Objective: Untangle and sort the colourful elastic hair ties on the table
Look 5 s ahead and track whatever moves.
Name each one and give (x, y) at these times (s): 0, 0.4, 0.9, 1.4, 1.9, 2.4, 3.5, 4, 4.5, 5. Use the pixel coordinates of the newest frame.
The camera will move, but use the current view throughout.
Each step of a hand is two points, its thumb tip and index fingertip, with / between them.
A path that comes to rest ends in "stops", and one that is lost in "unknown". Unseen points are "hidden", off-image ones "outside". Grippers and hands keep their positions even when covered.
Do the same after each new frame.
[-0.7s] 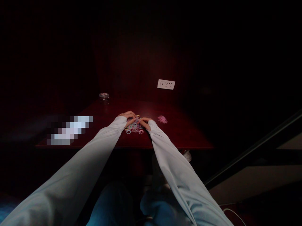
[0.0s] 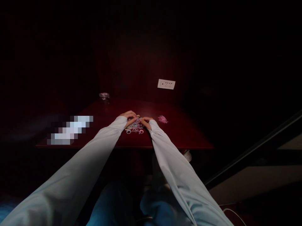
dark red hair tie: hidden hidden hidden hidden (141, 118) (143, 117) (174, 116) hidden hidden hidden
left hand: (137, 118)/(136, 120) (137, 119)/(136, 120) (137, 119)/(137, 120) (137, 119)/(137, 121) (137, 119)/(137, 120) (136, 117)/(136, 119) (132, 114)/(132, 114) unknown
right hand: (137, 119)/(138, 123) (137, 119)/(140, 122) (139, 117)/(141, 122) (139, 115)/(140, 124) (139, 115)/(139, 124) (141, 115)/(141, 121) (178, 114)/(172, 115) (129, 138)/(133, 111) (145, 116)/(141, 115) (146, 119)/(142, 115)

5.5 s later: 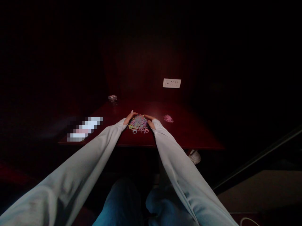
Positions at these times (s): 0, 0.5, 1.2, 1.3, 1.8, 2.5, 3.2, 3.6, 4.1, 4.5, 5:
left hand: (132, 109)/(139, 114) (139, 124)/(140, 116) (142, 121)/(143, 118) (141, 119)/(142, 118) (137, 116)/(138, 117) (133, 114)/(136, 115) (135, 115)/(137, 116) (135, 109)/(137, 114) (132, 111)/(136, 114) (136, 117)/(136, 119) (136, 119)/(136, 119)
right hand: (147, 120)/(142, 115) (148, 116)/(144, 113) (151, 116)/(148, 116) (150, 116)/(147, 116) (147, 115)/(145, 117) (145, 117)/(142, 118) (136, 124)/(137, 122) (138, 118)/(139, 119) stops

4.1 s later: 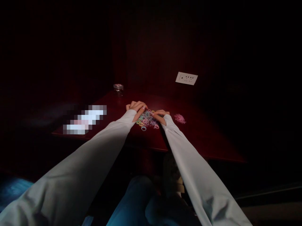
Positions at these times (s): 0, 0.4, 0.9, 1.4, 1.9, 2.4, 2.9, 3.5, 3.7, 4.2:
left hand: (144, 106)/(147, 110) (148, 114)/(147, 116) (148, 116)/(147, 117) (149, 118)/(152, 112) (145, 117)/(148, 117) (150, 118)/(154, 114) (153, 119)/(152, 119) (152, 115)/(152, 116) stops
right hand: (150, 113)/(151, 115) (151, 113)/(151, 114) (150, 114)/(150, 115) (150, 116)/(150, 118) (156, 112)/(155, 115) (154, 120)/(155, 118) (152, 123)/(154, 121) (156, 119)/(155, 119) (152, 121)/(152, 121) (151, 121)/(151, 120)

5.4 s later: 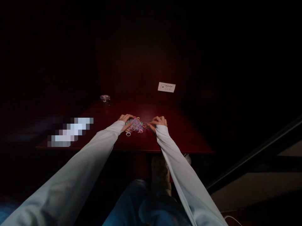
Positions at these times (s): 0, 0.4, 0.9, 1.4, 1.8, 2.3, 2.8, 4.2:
dark red hair tie: (147, 124) (145, 125) (152, 119) (167, 123) (173, 119) hidden hidden hidden
left hand: (131, 122)/(134, 119) (130, 122)/(134, 120) (132, 124)/(134, 121) (132, 124)/(134, 121) (132, 120)/(134, 120) (128, 114)/(129, 118) (129, 116)/(130, 115) (119, 108)/(123, 113)
right hand: (147, 123)/(148, 124) (144, 125)/(144, 123) (153, 119)/(154, 119) (164, 121)/(166, 123) (177, 117)/(172, 121) (132, 122)/(132, 126) (144, 114)/(137, 121) (130, 126)/(129, 123)

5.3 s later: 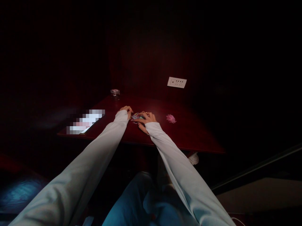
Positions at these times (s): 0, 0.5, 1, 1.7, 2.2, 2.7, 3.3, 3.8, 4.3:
pile of multicoloured hair ties: (138, 118) (138, 119) (139, 119) (141, 120) (144, 121) stops
right hand: (139, 123)/(134, 121) (143, 120)/(139, 120) (146, 116)/(141, 115) (147, 117)/(145, 115) (145, 125)/(144, 123) (144, 125)/(145, 123) (146, 122)/(147, 122) stops

